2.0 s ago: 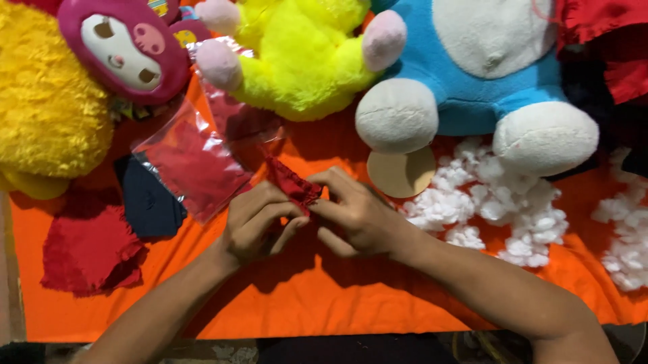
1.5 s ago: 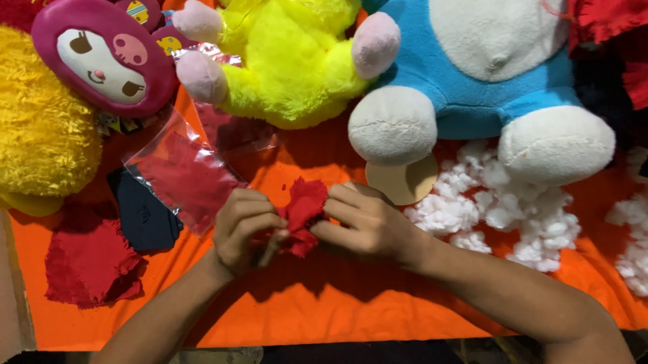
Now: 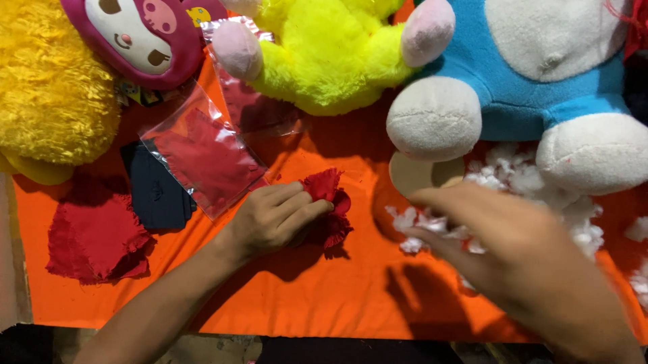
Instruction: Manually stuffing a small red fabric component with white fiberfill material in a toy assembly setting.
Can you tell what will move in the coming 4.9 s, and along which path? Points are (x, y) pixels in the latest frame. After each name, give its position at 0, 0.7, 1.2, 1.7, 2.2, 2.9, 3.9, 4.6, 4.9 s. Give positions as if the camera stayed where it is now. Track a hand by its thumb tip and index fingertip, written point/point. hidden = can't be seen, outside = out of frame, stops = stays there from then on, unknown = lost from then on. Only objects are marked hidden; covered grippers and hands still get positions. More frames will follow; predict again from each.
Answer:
small red fabric pouch: (327, 206) (329, 208) (332, 237) (332, 218) (332, 218) (331, 220) (321, 226) (326, 225) (332, 243)
small white fiberfill clump: (425, 224) (438, 219) (347, 198) (351, 172) (374, 180) (369, 177) stops
left hand: (319, 202)/(324, 203) (322, 207)/(327, 208) (328, 220)/(330, 213) (325, 218)/(332, 212) (329, 215)/(325, 214) (326, 220)/(327, 216) (318, 219)/(325, 214) (299, 235)/(319, 217) (319, 238)/(330, 235)
right hand: (417, 253)/(410, 201) (450, 205)/(446, 178) (343, 228)/(339, 207) (366, 193)/(361, 174) (391, 217)/(394, 207) (367, 238)/(357, 211) (359, 227)/(340, 208) (351, 230)/(345, 215) (348, 235)/(358, 235)

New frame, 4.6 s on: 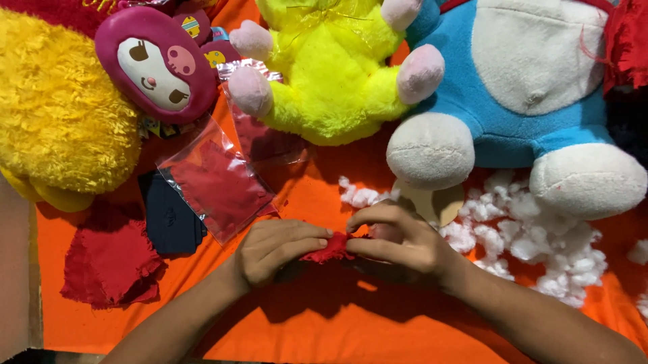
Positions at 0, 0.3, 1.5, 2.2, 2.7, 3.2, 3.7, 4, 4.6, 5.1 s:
small red fabric pouch: (330, 249) (336, 267) (340, 280) (341, 282) (341, 278) (341, 279) (345, 271) (320, 264) (315, 244) (332, 267)
small white fiberfill clump: (367, 195) (367, 195) (367, 195) (367, 195) (367, 195) (367, 195) (367, 195) (367, 195) (361, 218) (350, 211)
left hand: (305, 259)/(324, 242) (323, 262)/(334, 259) (335, 272)/(341, 278) (337, 272)/(333, 276) (331, 266)/(338, 273) (330, 264)/(338, 273) (334, 262)/(343, 266) (313, 252)/(325, 239) (304, 255)/(312, 230) (321, 259)/(339, 244)
right hand: (355, 254)/(349, 239) (352, 259)/(362, 258) (349, 266)/(361, 267) (359, 274)/(350, 270) (351, 259)/(379, 273) (350, 261)/(379, 276) (352, 267)/(362, 264) (354, 269)/(346, 257) (359, 217)/(351, 193) (359, 238)/(354, 216)

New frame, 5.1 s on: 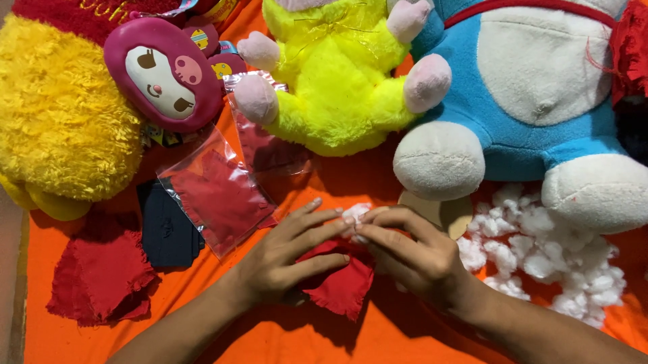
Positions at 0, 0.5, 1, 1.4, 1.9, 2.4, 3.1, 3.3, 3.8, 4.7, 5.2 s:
small red fabric pouch: (337, 280) (337, 275) (335, 289) (337, 299) (334, 277) (325, 263) (329, 263) (328, 264) (360, 220) (331, 247) (337, 233)
small white fiberfill clump: (357, 218) (361, 230) (350, 226) (350, 226) (375, 209) stops
left hand: (326, 270)/(344, 256) (317, 285)/(343, 247) (320, 269)/(339, 257) (328, 272)/(343, 249) (320, 262)/(335, 251) (305, 284)/(329, 240) (317, 275)/(328, 240) (315, 278)/(332, 239) (300, 221)/(297, 198) (345, 295)/(289, 279) (309, 290)/(299, 306)
right hand: (366, 248)/(361, 225) (389, 263)/(390, 249) (363, 266)/(354, 254) (359, 265)/(358, 252) (388, 259)/(373, 244) (374, 263)/(364, 259) (407, 257)/(375, 253) (363, 261)/(351, 237) (394, 237)/(391, 225) (342, 277)/(337, 270) (355, 263)/(350, 257)

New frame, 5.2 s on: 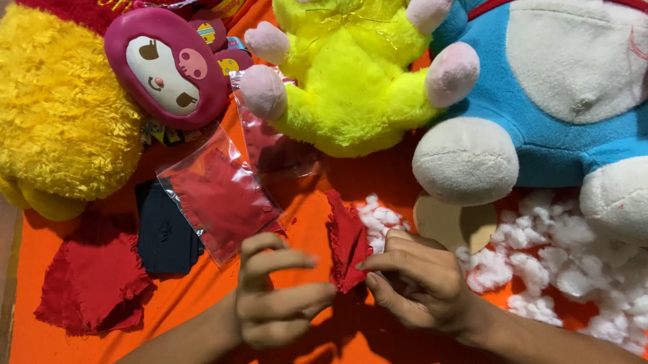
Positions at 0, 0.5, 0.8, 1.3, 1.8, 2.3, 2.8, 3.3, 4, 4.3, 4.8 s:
small red fabric pouch: (346, 243) (357, 236) (341, 251) (352, 240) (351, 239) (350, 239) (351, 240) (363, 282) (349, 258) (355, 261) (348, 250)
left hand: (315, 305)/(303, 323) (331, 307)/(313, 312) (306, 315)/(303, 320) (316, 318)/(314, 320) (311, 322)/(299, 323) (308, 316)/(294, 327) (309, 317)/(298, 325) (310, 320)/(317, 318) (315, 250)/(278, 259) (321, 264)/(277, 268) (309, 255)/(266, 263)
right hand: (366, 276)/(361, 269) (375, 274)/(372, 269) (423, 286)/(373, 254) (392, 319)/(375, 297) (359, 302)/(357, 286) (366, 289)/(349, 274) (368, 284)/(372, 262) (386, 286)/(383, 287) (364, 302)/(385, 259) (365, 297)/(406, 241) (364, 277)/(395, 246)

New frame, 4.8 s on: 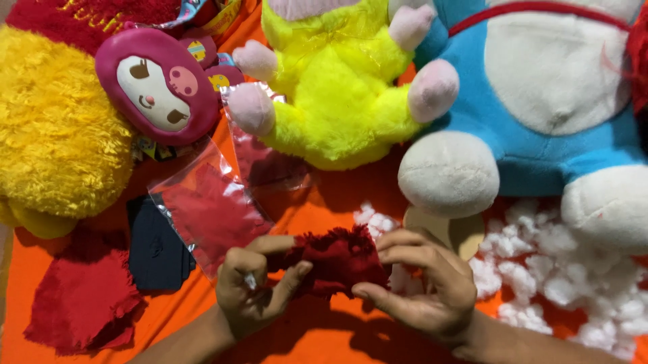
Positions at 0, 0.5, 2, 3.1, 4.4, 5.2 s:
small red fabric pouch: (339, 263) (339, 267) (354, 291) (362, 261) (330, 257) (333, 262)
left hand: (301, 269)/(258, 278) (309, 273)/(268, 281) (328, 290)/(287, 292) (332, 283)/(327, 269) (304, 257)/(307, 270) (302, 256)/(300, 273)
right hand: (355, 290)/(384, 259) (371, 272)/(378, 263) (350, 308)/(344, 289) (362, 284)/(383, 263) (380, 278)/(385, 272) (398, 303)/(372, 281)

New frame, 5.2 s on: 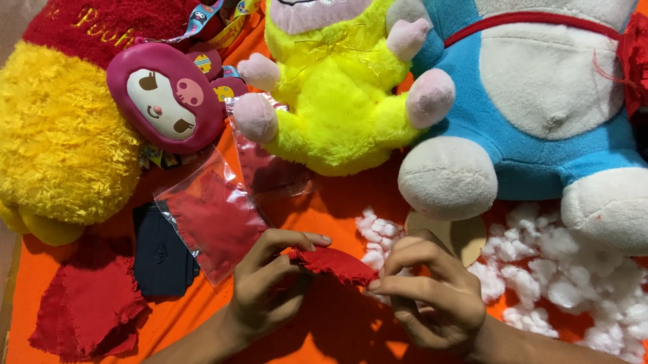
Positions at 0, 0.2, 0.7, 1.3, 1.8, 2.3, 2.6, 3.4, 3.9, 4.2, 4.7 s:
small red fabric pouch: (334, 266) (334, 265) (340, 266) (337, 272) (346, 267) (340, 279) (332, 283) (330, 288) (337, 291) (344, 312) (342, 312)
left hand: (303, 260)/(301, 277) (309, 268)/(306, 278) (306, 265)/(315, 274) (310, 267)/(307, 279) (310, 278)/(319, 270) (310, 281)/(330, 238) (321, 283)/(342, 257) (304, 294)/(341, 264) (326, 302)/(348, 265) (338, 327)/(366, 306) (316, 317)/(357, 288)
right hand: (399, 305)/(372, 284) (399, 294)/(374, 269) (411, 288)/(392, 271) (385, 303)/(376, 284) (379, 278)/(395, 264) (380, 276)/(376, 265) (359, 294)/(367, 279) (360, 296)/(364, 290) (355, 306)/(364, 295) (354, 309)/(348, 289) (367, 310)/(358, 305)

